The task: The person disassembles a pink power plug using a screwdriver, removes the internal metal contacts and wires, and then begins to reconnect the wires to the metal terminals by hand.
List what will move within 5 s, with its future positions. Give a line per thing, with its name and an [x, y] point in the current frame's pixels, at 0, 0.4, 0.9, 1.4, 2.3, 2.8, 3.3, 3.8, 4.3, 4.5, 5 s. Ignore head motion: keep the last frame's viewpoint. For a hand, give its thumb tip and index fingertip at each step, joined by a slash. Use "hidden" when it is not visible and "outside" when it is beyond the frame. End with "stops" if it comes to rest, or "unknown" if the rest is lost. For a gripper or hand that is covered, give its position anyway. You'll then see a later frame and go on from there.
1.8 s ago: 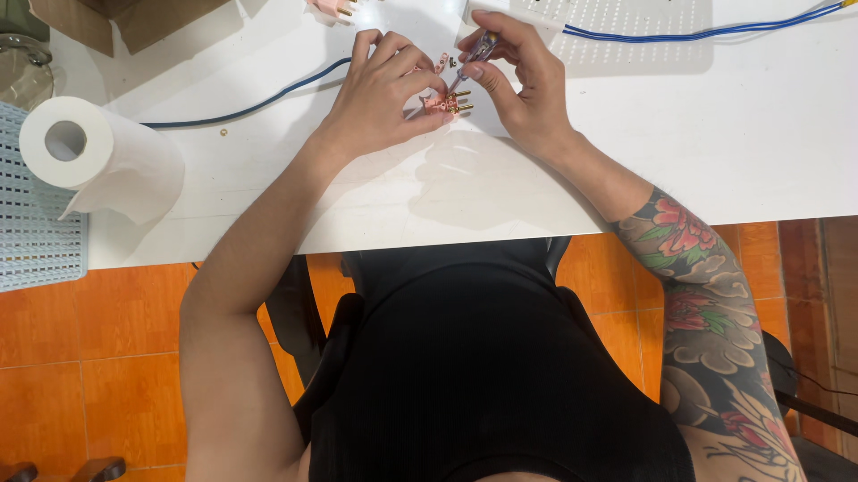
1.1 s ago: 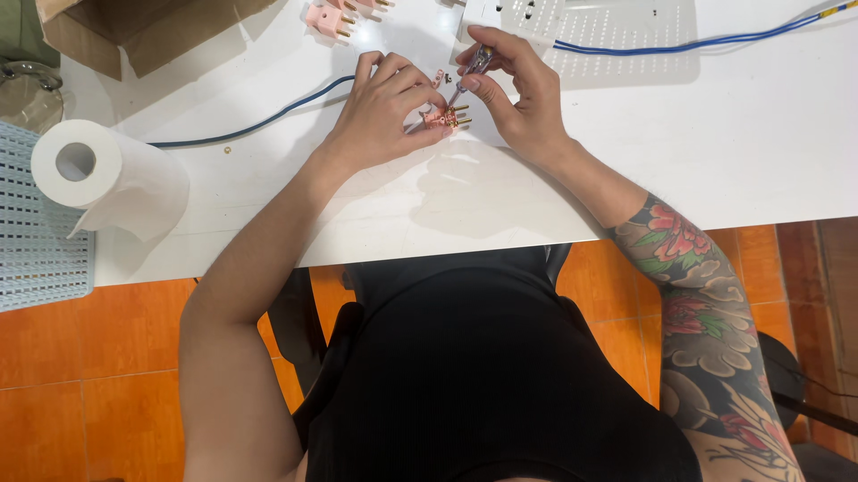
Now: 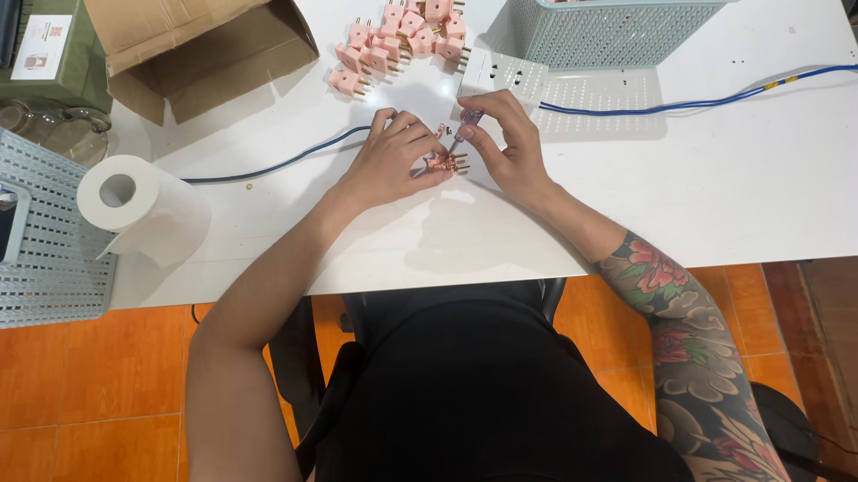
clear-handled tester screwdriver: [463, 131] [466, 125] [469, 126] [470, 125] [465, 133] [496, 111] [487, 131] [487, 133] [512, 116] [529, 96] [470, 117]
brass plug pin: [460, 169] [461, 166] [461, 167] [462, 166] [462, 166] [461, 167] [458, 210] stops
left hand: [451, 172]/[437, 158] [451, 173]/[440, 156] [451, 172]/[437, 157] [448, 174]/[443, 154] [451, 172]/[435, 159] [448, 174]/[444, 154] [453, 161]/[439, 159] [444, 153]/[446, 141] [420, 126]/[423, 111] [394, 113]/[388, 111] [407, 134]/[384, 132]
right hand: [464, 126]/[462, 104] [478, 123]/[470, 86] [473, 126]/[466, 101] [468, 131]/[461, 104] [471, 127]/[465, 107] [506, 94]/[498, 98] [468, 145]/[458, 121] [468, 158]/[471, 138] [486, 112]/[482, 101] [510, 85]/[528, 105] [490, 134]/[490, 120]

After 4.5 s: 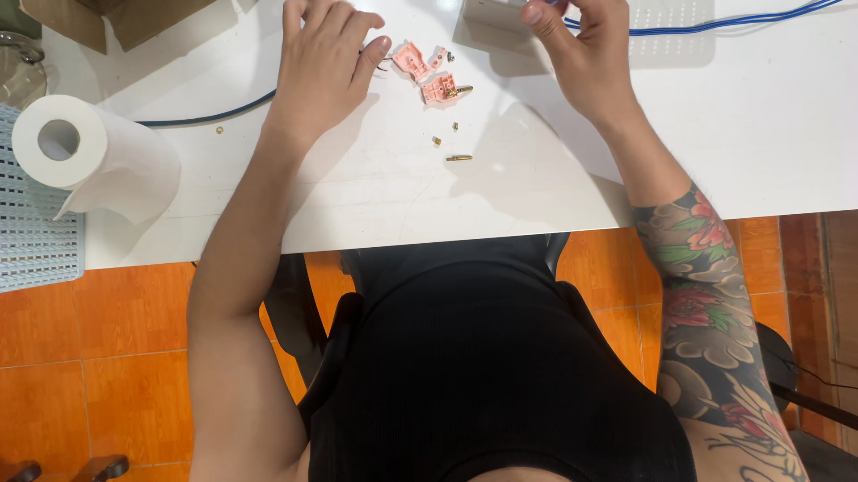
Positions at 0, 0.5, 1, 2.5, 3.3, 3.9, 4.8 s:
clear-handled tester screwdriver: [556, 13] [476, 43] [463, 43] stops
dark blue power cable: [241, 111] [238, 113] [258, 135] stops
small brass terminal screw: [437, 141] [437, 141] [437, 141] [444, 89] hidden hidden hidden
left hand: [381, 37]/[375, 34] [399, 65]/[371, 62] [421, 132]/[410, 113] [428, 84]/[421, 102] [435, 88]/[429, 107] [437, 89]/[446, 90] [447, 94]/[436, 91]
right hand: outside/[548, 25] [499, 63]/[499, 44] [455, 139]/[453, 132] [456, 79]/[451, 79] [449, 85]/[448, 84] [448, 79]/[457, 79] [454, 75]/[458, 77]

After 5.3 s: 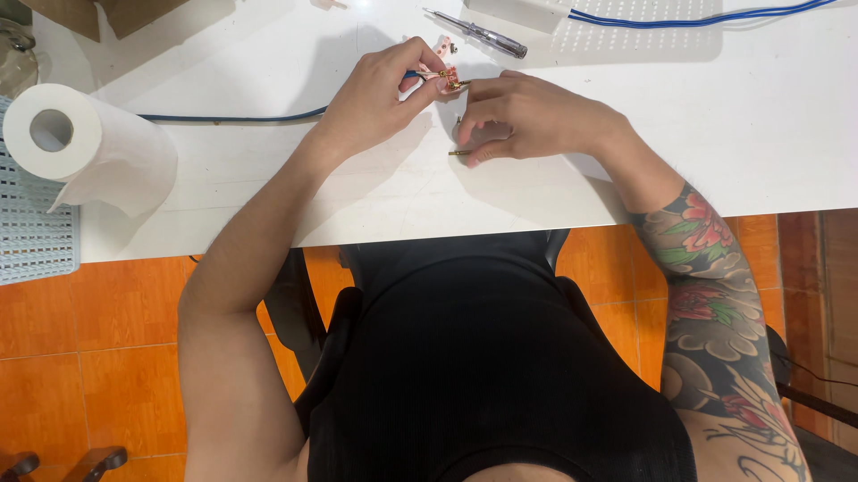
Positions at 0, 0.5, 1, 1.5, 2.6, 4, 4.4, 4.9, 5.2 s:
brass plug pin: [460, 153] [466, 83] [461, 80] stops
left hand: [446, 80]/[435, 81] [442, 82]/[435, 86] [444, 83]/[438, 87] [446, 86]/[439, 86] [457, 90]/[448, 77] [442, 96]/[448, 71] [443, 96]/[444, 81] [442, 96]/[444, 84] [441, 97]/[445, 65]
right hand: [468, 164]/[467, 149] [482, 96]/[481, 89] [468, 80]/[461, 73] [465, 78]/[459, 73] [461, 71]/[454, 71] [462, 75]/[456, 77] [465, 74]/[460, 75] [485, 67]/[469, 58] [470, 112]/[469, 103]

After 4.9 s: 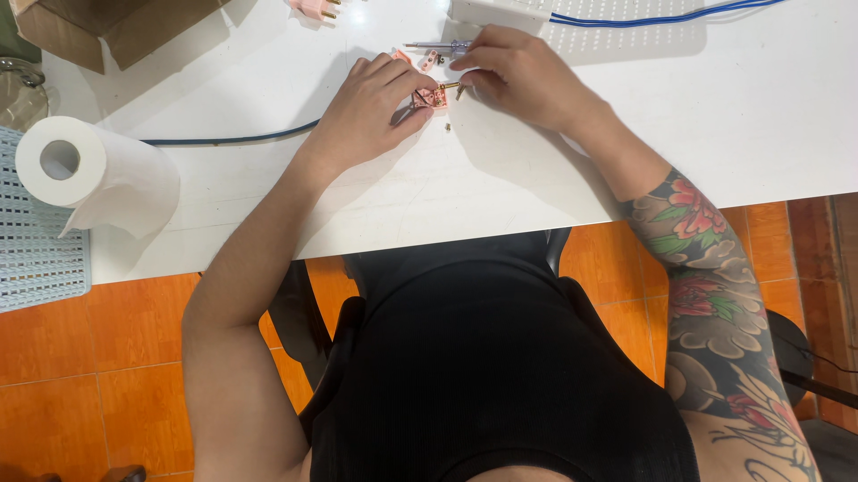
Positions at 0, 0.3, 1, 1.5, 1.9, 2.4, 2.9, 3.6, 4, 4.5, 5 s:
small brass terminal screw: [448, 127] [448, 127] [434, 85] [430, 76] hidden hidden hidden hidden hidden hidden hidden
left hand: [429, 106]/[430, 94] [428, 107]/[430, 77] [419, 79]/[436, 77] [423, 69]/[428, 75] [425, 107]/[416, 53] [422, 108]/[424, 69] [413, 103]/[423, 73] stops
right hand: [470, 75]/[454, 68] [458, 120]/[456, 112] [445, 86]/[442, 87] [435, 76]/[431, 63] [441, 77]/[437, 75] [437, 82]/[434, 79] [434, 84]/[433, 79] [431, 87]/[442, 82] [426, 88]/[447, 84] [428, 90]/[440, 85] [430, 89]/[437, 81]

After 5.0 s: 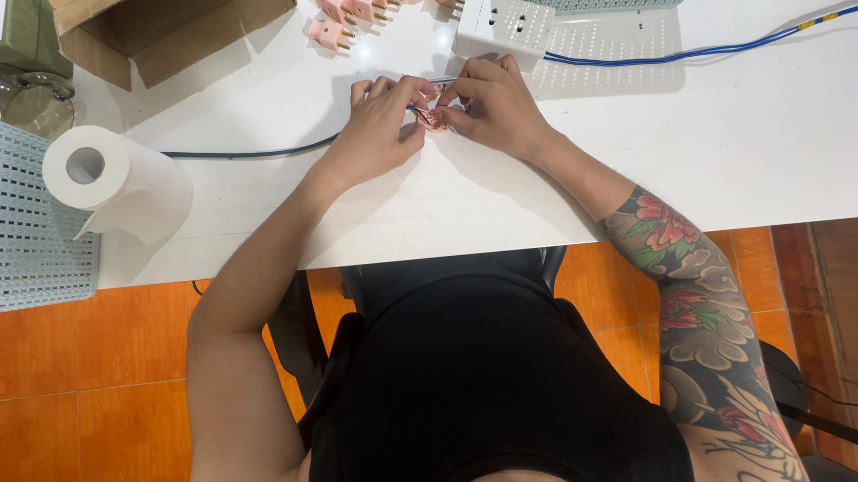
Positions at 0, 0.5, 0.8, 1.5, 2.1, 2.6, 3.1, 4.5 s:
left hand: [418, 126]/[431, 100] [417, 127]/[429, 101] [417, 127]/[430, 101] [417, 127]/[428, 101] [418, 126]/[429, 85] [420, 126]/[429, 84] [415, 79]/[432, 104] [440, 148]/[434, 87]
right hand: [435, 114]/[442, 107] [436, 111]/[443, 110] [431, 113]/[449, 110] [459, 92]/[454, 89] [431, 106]/[431, 106] [430, 105]/[433, 106] [440, 83]/[442, 87] [440, 101]/[436, 95]

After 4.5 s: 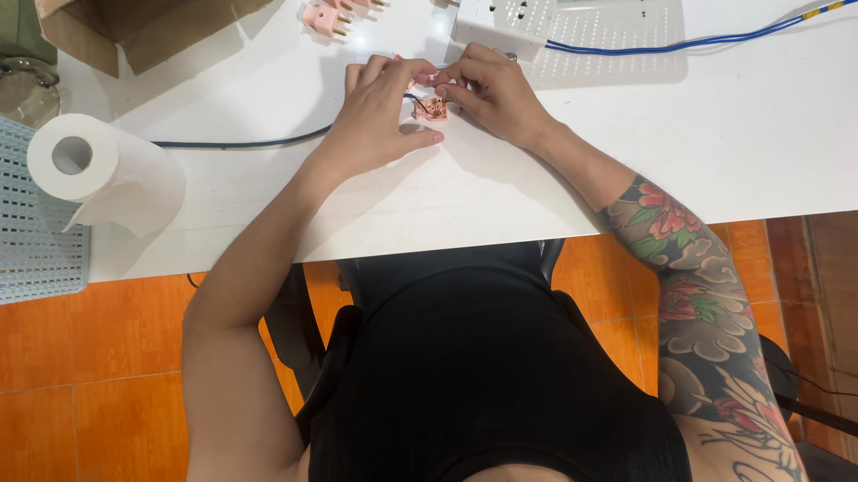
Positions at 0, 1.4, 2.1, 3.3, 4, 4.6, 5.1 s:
left hand: [440, 138]/[433, 75] [415, 114]/[430, 88] stops
right hand: [439, 89]/[435, 83] [435, 101]/[438, 99] [432, 103]/[441, 100] [430, 107]/[436, 97] [436, 104]/[439, 102] [431, 105]/[440, 93] [437, 101]/[437, 101]

